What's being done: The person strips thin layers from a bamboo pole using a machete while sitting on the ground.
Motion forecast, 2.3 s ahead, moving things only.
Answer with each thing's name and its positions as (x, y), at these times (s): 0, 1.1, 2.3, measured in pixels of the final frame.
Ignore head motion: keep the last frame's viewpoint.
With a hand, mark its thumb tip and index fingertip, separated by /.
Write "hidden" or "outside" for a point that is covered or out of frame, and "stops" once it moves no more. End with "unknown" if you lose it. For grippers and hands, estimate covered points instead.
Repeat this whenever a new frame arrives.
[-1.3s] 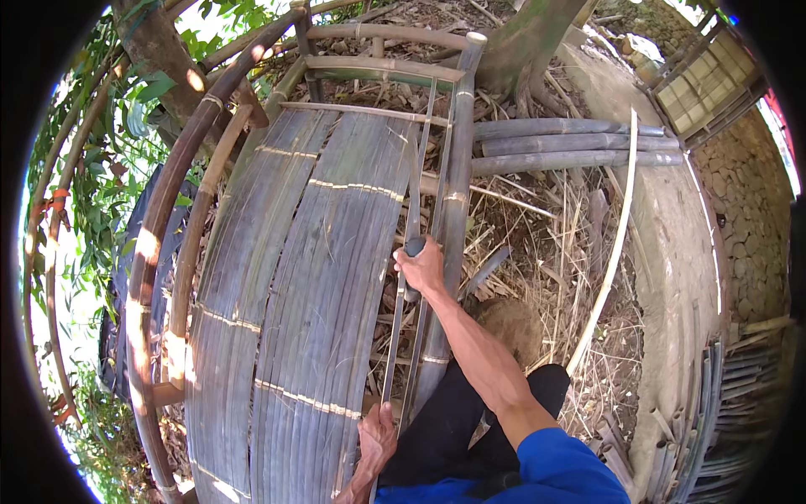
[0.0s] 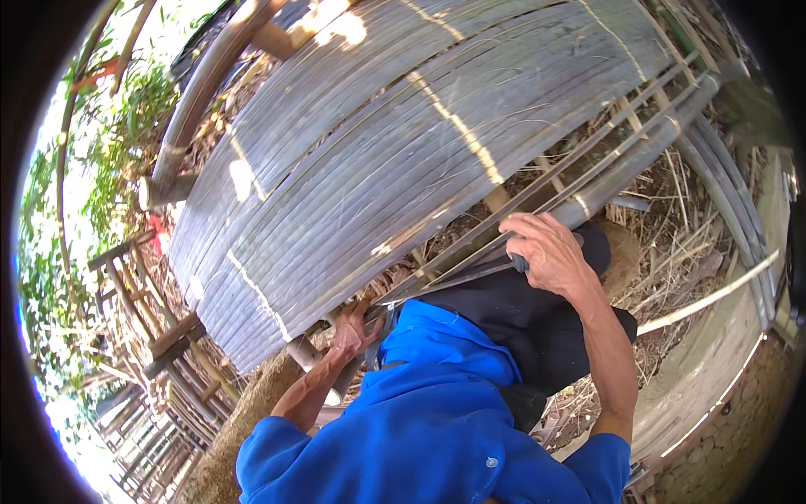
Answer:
machete with dark handle: (469, 275) (457, 268) (618, 161)
long thin bamboo strip: (485, 231) (470, 268) (498, 244)
left hand: (381, 316)/(372, 301) (398, 314)/(391, 304) (412, 275)/(412, 284)
right hand: (528, 260)/(523, 255) (521, 255)/(509, 249) (581, 171)/(592, 176)

